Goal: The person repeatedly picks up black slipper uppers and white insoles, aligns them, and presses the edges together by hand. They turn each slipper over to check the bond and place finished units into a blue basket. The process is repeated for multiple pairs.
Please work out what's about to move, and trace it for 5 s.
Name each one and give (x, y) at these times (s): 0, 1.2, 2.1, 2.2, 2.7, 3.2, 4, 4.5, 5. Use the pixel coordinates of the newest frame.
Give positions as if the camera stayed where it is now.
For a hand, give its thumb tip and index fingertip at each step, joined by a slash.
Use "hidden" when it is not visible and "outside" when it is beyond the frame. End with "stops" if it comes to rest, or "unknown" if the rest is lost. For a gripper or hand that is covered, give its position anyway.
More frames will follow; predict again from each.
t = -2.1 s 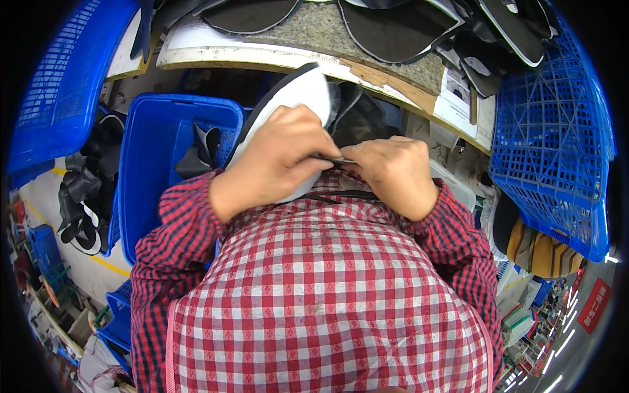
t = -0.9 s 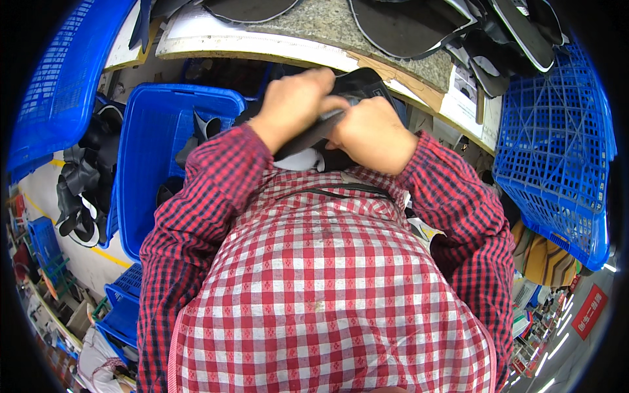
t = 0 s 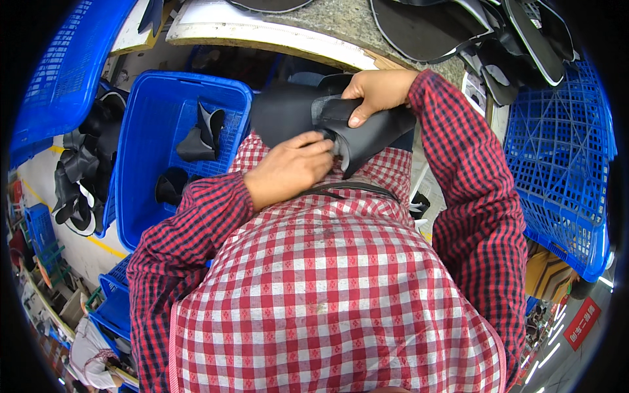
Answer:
black slipper upper with white lining: (329, 123) (320, 130) (323, 135) (325, 134) (327, 132) (332, 129) (357, 123) (364, 121) (368, 121)
left hand: (315, 171)/(329, 164) (315, 118)/(322, 110) (319, 126)/(328, 115) (329, 126)/(336, 116) (298, 130)/(303, 118) (327, 130)/(333, 124) (353, 91)/(358, 86) (356, 88)/(361, 82) (358, 90)/(363, 83)
right hand: (352, 129)/(346, 120) (344, 122)/(350, 105) (346, 124)/(353, 107) (344, 124)/(353, 106) (368, 129)/(376, 107) (367, 121)/(378, 105) (384, 105)/(396, 92) (385, 108)/(392, 91) (386, 108)/(387, 97)

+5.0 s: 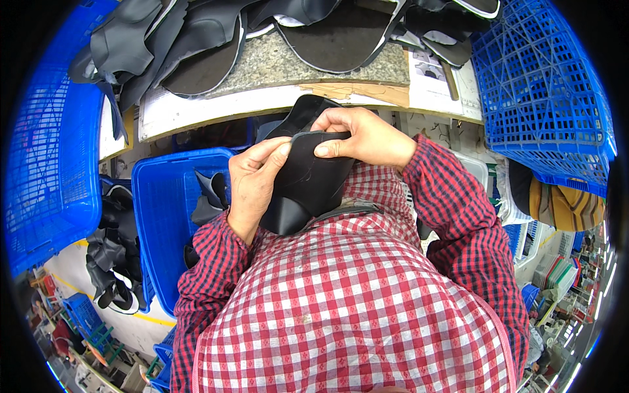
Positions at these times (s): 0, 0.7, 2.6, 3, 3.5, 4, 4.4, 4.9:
black slipper upper with white lining: (305, 171) (294, 175) (295, 189) (295, 180) (290, 183) (289, 180) (277, 180) (278, 178)
left hand: (286, 150)/(292, 140) (295, 164)/(296, 157) (299, 173)/(298, 173) (278, 166)/(281, 163) (299, 174)/(299, 164) (290, 171)/(291, 166) (277, 141)/(284, 143) (277, 141)/(279, 149)
right hand: (314, 155)/(317, 142) (308, 158)/(319, 148) (307, 171)/(324, 162) (317, 163)/(319, 144) (316, 163)/(316, 151) (309, 157)/(314, 150) (300, 163)/(309, 153) (297, 165)/(306, 154)

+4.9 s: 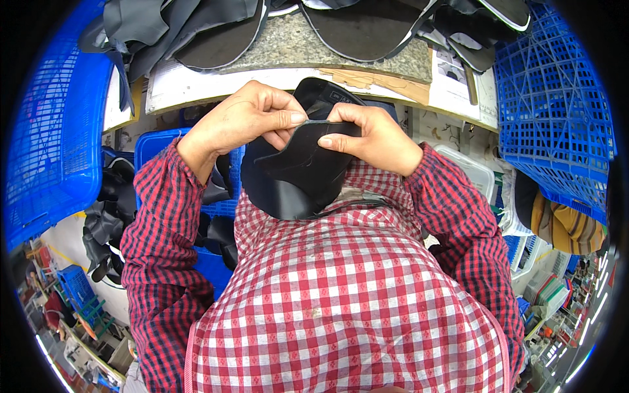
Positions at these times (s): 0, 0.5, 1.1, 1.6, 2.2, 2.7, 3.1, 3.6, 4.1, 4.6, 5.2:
black slipper upper with white lining: (300, 157) (300, 154) (313, 142) (295, 119) (307, 155) (309, 131) (296, 115) (258, 168) (75, 66) stops
black slipper upper with white lining: (136, 21) (136, 21) (136, 21) (136, 21) (136, 21) (136, 21) (136, 21) (136, 21) (136, 21) outside (215, 50)
left hand: (304, 117)/(304, 126) (306, 137)/(308, 130) (300, 169)/(302, 157) (294, 231)/(303, 209) (299, 169)/(293, 156) (302, 197)/(299, 187) (292, 229)/(299, 214) (177, 196)/(172, 182) unknown
right hand: (321, 145)/(331, 135) (325, 142)/(332, 123) (336, 167)/(340, 150) (338, 214)/(348, 218) (332, 169)/(345, 149) (341, 196)/(349, 185) (348, 210)/(351, 217) (314, 164)/(329, 120) (248, 111)/(246, 104) (352, 12)/(319, 3) (339, 77)/(325, 36)

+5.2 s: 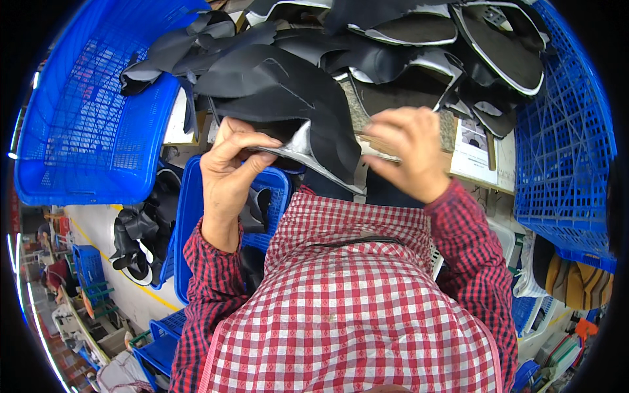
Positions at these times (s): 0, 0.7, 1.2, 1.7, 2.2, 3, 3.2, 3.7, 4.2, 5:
black slipper upper with white lining: (283, 110) (325, 78) (321, 99) (340, 101) (339, 98) (347, 123) (351, 131) (343, 108) (308, 85) (315, 98)
left hand: (273, 159)/(272, 142) (295, 108)/(304, 94) (269, 138)/(278, 129) (273, 124)/(276, 115) (274, 135)/(291, 126) (311, 176)/(316, 154) (314, 178)/(319, 160) (307, 72)/(313, 40) (306, 120)/(308, 114) (282, 130)/(310, 125)
right hand: (374, 151)/(368, 127) (370, 47)/(376, 28) (359, 91)/(350, 78) (388, 170)/(373, 186) (359, 139)/(334, 103) (366, 154)/(358, 145) (371, 179)/(357, 160) (352, 112)/(350, 98) (341, 105)/(337, 105) (343, 118)/(336, 117)

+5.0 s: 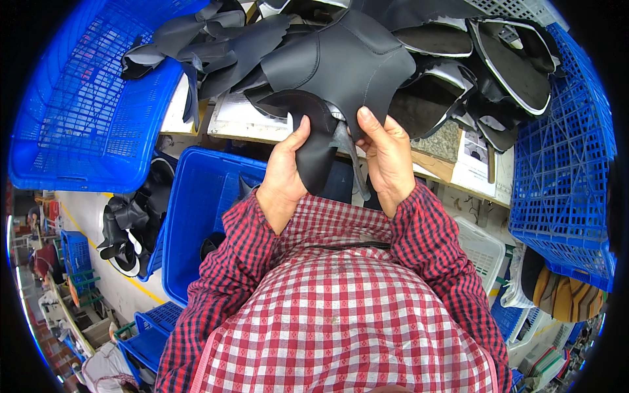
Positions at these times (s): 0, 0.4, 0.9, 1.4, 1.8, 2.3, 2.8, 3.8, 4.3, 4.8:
black slipper upper with white lining: (339, 88) (329, 98) (333, 113) (344, 117) (341, 116) (331, 120) (309, 137) (359, 176) (360, 183) (363, 187)
left hand: (300, 119)/(327, 117) (297, 137)/(303, 125) (327, 164)/(327, 147) (313, 152)/(338, 148) (310, 162)/(325, 146) (309, 156)/(302, 163) (284, 151)/(295, 144) (332, 206)/(329, 190) (355, 206)/(358, 206) (353, 209)/(359, 202)
right hand: (362, 111)/(355, 110) (354, 121)/(347, 121) (365, 142)/(356, 141) (371, 150)/(362, 144) (374, 144)/(363, 136) (370, 144)/(360, 144) (347, 164)/(345, 165) (375, 220)/(377, 215) (371, 219)/(374, 208) (368, 211)/(376, 209)

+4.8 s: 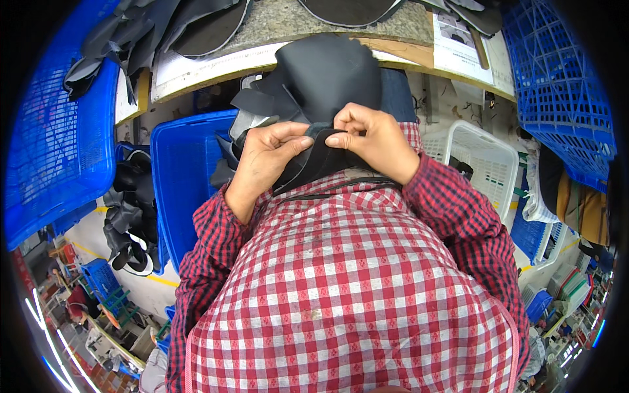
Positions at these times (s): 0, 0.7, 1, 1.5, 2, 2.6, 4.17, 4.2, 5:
black slipper upper with white lining: (314, 110) (317, 113) (316, 113) (318, 111) (285, 148) (321, 145) (281, 168) (282, 168) (318, 146)
left hand: (308, 143)/(314, 132) (311, 146)/(318, 134) (310, 148)/(318, 135) (315, 140)/(317, 134) (249, 135)/(256, 133) (279, 116)/(299, 114) (251, 165)/(227, 138) (250, 164)/(227, 138) (275, 162)/(250, 142)
right hand: (329, 142)/(340, 135) (331, 136)/(340, 138) (330, 137)/(339, 139) (336, 141)/(349, 130) (297, 152)/(312, 137) (336, 152)/(336, 141) (269, 140)/(264, 135) (270, 140)/(265, 135) (297, 110)/(306, 127)

